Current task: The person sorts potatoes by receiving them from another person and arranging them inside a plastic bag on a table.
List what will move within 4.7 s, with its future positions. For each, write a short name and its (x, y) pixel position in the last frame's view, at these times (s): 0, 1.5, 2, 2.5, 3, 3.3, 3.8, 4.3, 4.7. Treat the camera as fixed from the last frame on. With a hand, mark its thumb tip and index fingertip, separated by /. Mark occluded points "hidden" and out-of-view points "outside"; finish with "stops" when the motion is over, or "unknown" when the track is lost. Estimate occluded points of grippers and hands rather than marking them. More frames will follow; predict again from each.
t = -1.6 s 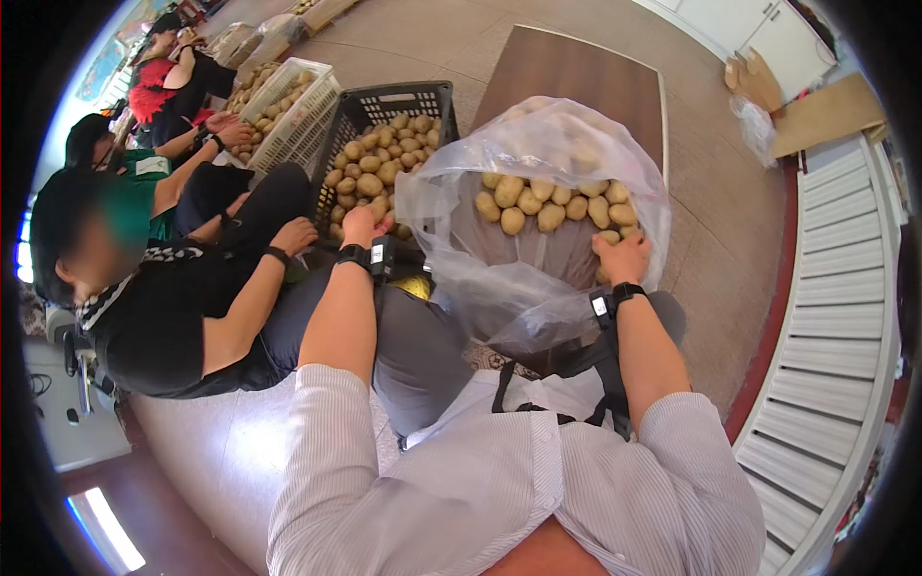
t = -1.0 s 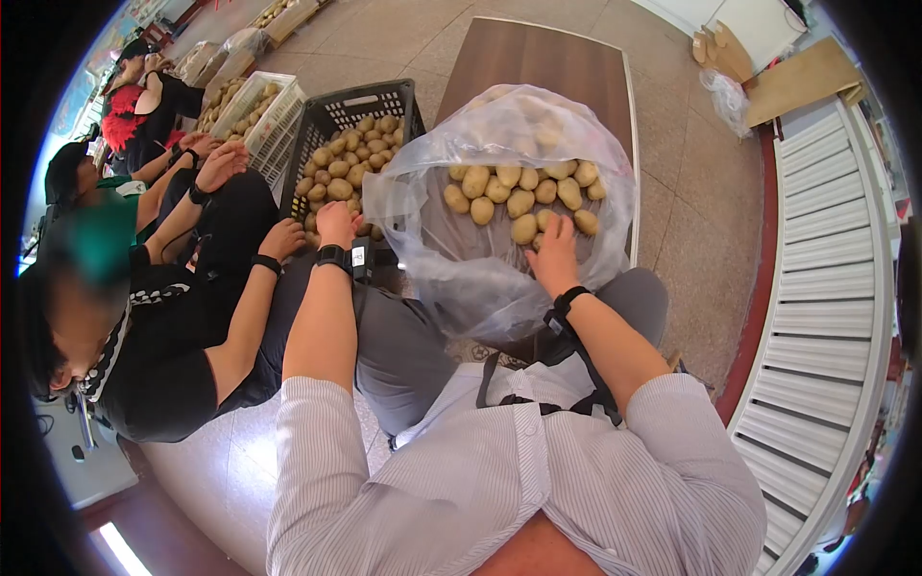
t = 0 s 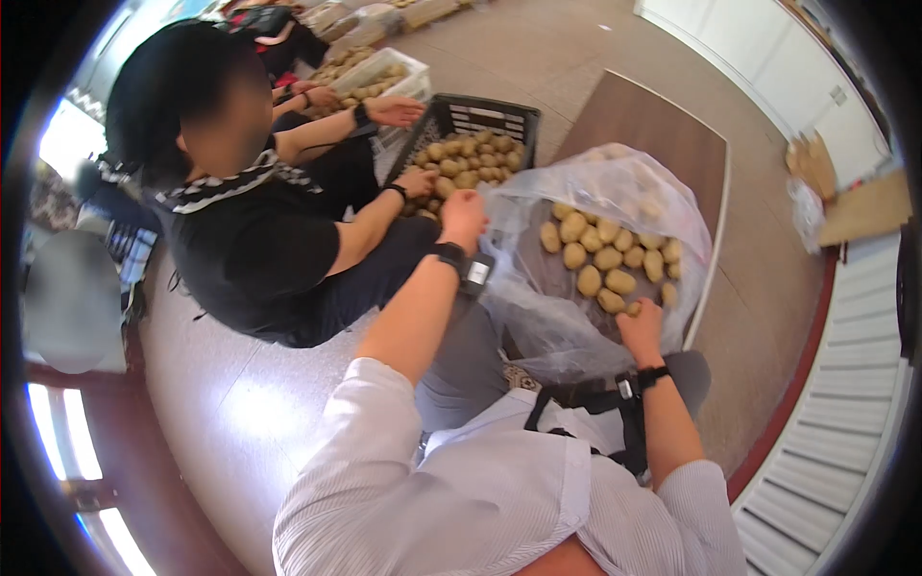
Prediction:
yellow-brown potato: (634, 308) (465, 200) (454, 201) hidden hidden hidden hidden hidden hidden
yellow-brown potato: hidden (613, 277) (616, 278) (604, 296) (579, 247) (559, 253) (524, 208) (460, 200) (457, 203)
yellow-brown potato: hidden hidden hidden hidden hidden hidden (612, 260) (612, 260) (614, 284)
left hand: (480, 193)/(478, 190) (456, 187)/(461, 188) (449, 193)/(451, 190) (481, 185)/(485, 185) (553, 207)/(552, 219) (569, 225)/(570, 240) (517, 190)/(525, 195) (453, 189)/(458, 190) (450, 190)/(454, 188)
right hand: (623, 311)/(640, 296) (599, 292)/(609, 266) (601, 298)/(613, 274) (600, 300)/(611, 286) (575, 249)/(576, 254) (567, 233)/(566, 256) (597, 265)/(605, 259) (607, 288)/(618, 264) (604, 297)/(614, 277)

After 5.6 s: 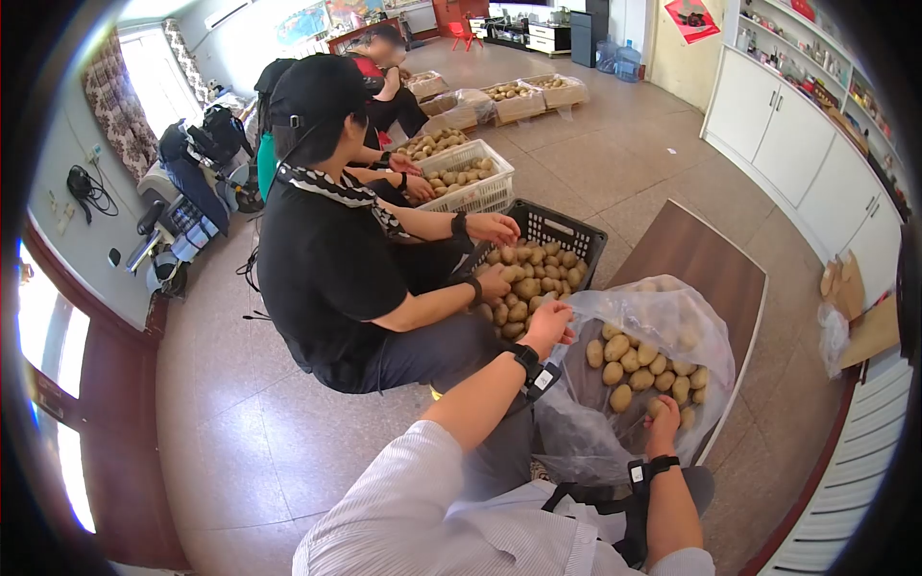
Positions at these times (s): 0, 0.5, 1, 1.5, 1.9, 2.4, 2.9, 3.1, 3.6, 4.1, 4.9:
yellow-brown potato: (655, 408) (617, 368) (609, 338) (545, 294) (521, 301) (522, 301) hidden hidden hidden hidden hidden
yellow-brown potato: hidden hidden (680, 388) (680, 388) (680, 388) (680, 388) (680, 388) (675, 393) (659, 403) hidden hidden
left hand: (566, 305)/(569, 304) (618, 347)/(615, 351) (609, 329)/(603, 344) (536, 285)/(542, 292) (517, 293)/(521, 298) (513, 293)/(522, 300) (520, 292)/(522, 298) (525, 295)/(526, 300) (541, 295)/(543, 302) (682, 464)/(685, 459) (512, 264)/(515, 274)
right hand: (658, 400)/(658, 393) (635, 363)/(624, 352) (629, 368)/(627, 361) (675, 397)/(694, 385) (676, 399)/(697, 384) (666, 409)/(688, 391) (663, 406)/(688, 380) (661, 407)/(684, 381) (650, 410)/(668, 392) (654, 418)/(660, 401) (652, 422)/(658, 403)

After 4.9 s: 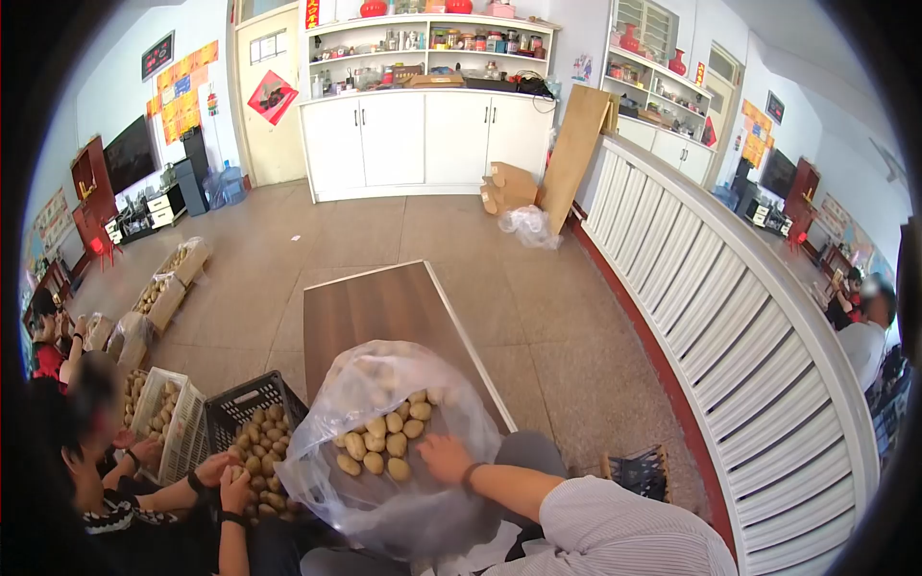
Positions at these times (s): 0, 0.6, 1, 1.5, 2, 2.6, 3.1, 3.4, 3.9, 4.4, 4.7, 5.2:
yellow-brown potato: hidden hidden hidden hidden (424, 453) (424, 456) (425, 459) (425, 459) (424, 459) (392, 472) (350, 472) (333, 476)
left hand: (234, 465)/(242, 470) (232, 497)/(236, 487) (255, 511)/(256, 512) (257, 516)/(255, 521) (255, 545)/(253, 551) (244, 531)/(253, 539) (318, 539)/(333, 537) outside outside (319, 450)/(328, 458) (313, 457)/(325, 463) (315, 459)/(325, 459)
right hand: (433, 457)/(420, 443) (433, 459)/(421, 446) (433, 460)/(420, 446) (432, 460)/(420, 446) (425, 465)/(414, 447) (426, 467)/(414, 447) (426, 467)/(415, 450) (426, 468)/(415, 451) (426, 468)/(415, 454) (391, 480)/(383, 465) (347, 473)/(348, 474) (337, 463)/(339, 470)

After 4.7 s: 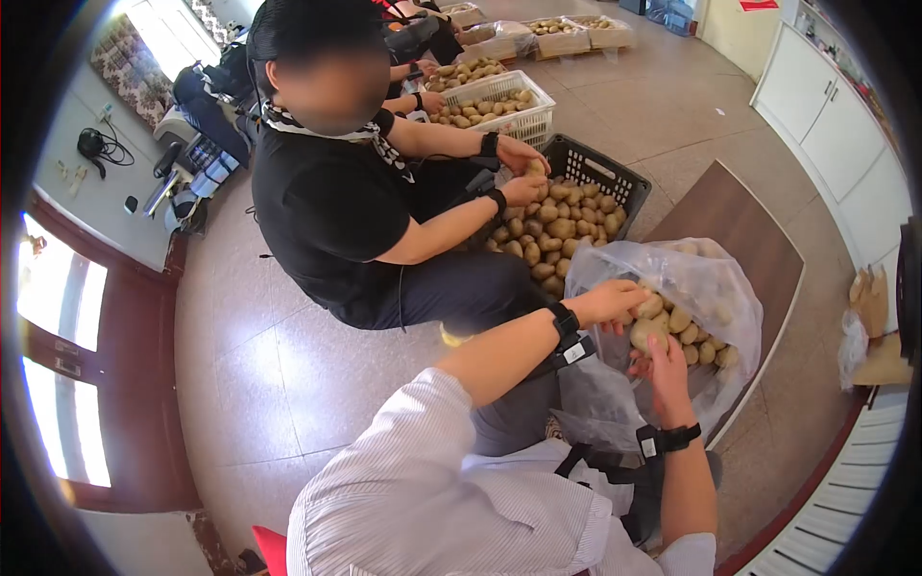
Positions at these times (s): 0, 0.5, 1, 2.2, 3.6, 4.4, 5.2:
yellow-brown potato: (648, 336) (630, 317) (572, 242) hidden hidden hidden hidden
yellow-brown potato: hidden hidden hidden (682, 385) (602, 264) hidden hidden
left hand: (645, 290)/(641, 303) (642, 293)/(643, 300) (568, 223)/(576, 230) (550, 229)/(548, 225) (603, 248)/(608, 257) (567, 242)/(561, 236) (582, 248)/(579, 244)
right hand: (649, 334)/(642, 332) (650, 317)/(638, 319) (676, 378)/(690, 367) (675, 384)/(691, 370) (633, 353)/(638, 348) (612, 413)/(626, 415) (615, 402)/(622, 402)

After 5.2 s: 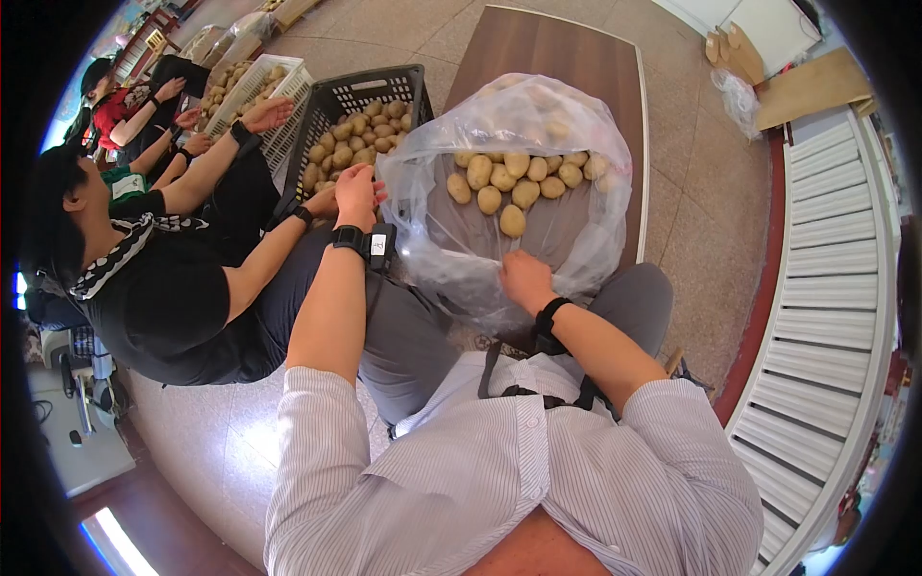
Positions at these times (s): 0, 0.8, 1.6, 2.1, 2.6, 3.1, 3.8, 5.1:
yellow-brown potato: (513, 220) (513, 220) (513, 220) (513, 220) (465, 178) (418, 172) (349, 183) hidden
yellow-brown potato: hidden hidden hidden hidden hidden hidden (477, 237) (446, 176)
left hand: (368, 162)/(367, 161) (409, 158)/(414, 157) (450, 173)/(449, 175) (445, 165)/(445, 171) (449, 151)/(454, 163) (419, 150)/(432, 158) (345, 175)/(346, 170) (432, 150)/(445, 163)
right hand: (504, 268)/(511, 263) (512, 246)/(522, 255) (507, 259)/(512, 249) (498, 245)/(488, 223) (477, 166)/(469, 175) (466, 201)/(465, 187) (480, 250)/(471, 235) (445, 178)/(447, 176)

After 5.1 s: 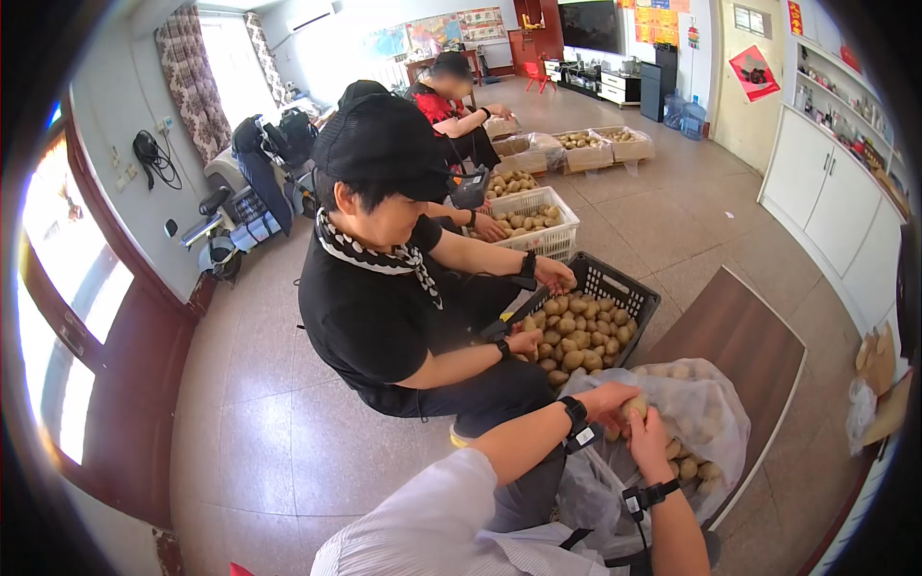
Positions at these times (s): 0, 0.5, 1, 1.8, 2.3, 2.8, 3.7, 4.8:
yellow-brown potato: (634, 410) (631, 372) (591, 345) (586, 344) hidden hidden hidden hidden
yellow-brown potato: hidden hidden hidden (668, 455) (668, 455) (660, 459) (640, 419) (569, 360)
left hand: (639, 387)/(639, 400) (633, 351)/(637, 364) (587, 331)/(592, 332) (579, 335)/(576, 333) (622, 346)/(624, 350) (644, 373)/(643, 379) (653, 399)/(648, 411) (564, 346)/(571, 348)
right hand: (634, 412)/(634, 410) (646, 437)/(657, 426) (647, 467)/(661, 446) (645, 475)/(655, 457) (650, 474)/(656, 454) (665, 450)/(663, 446) (648, 412)/(645, 407) (635, 462)/(660, 436)

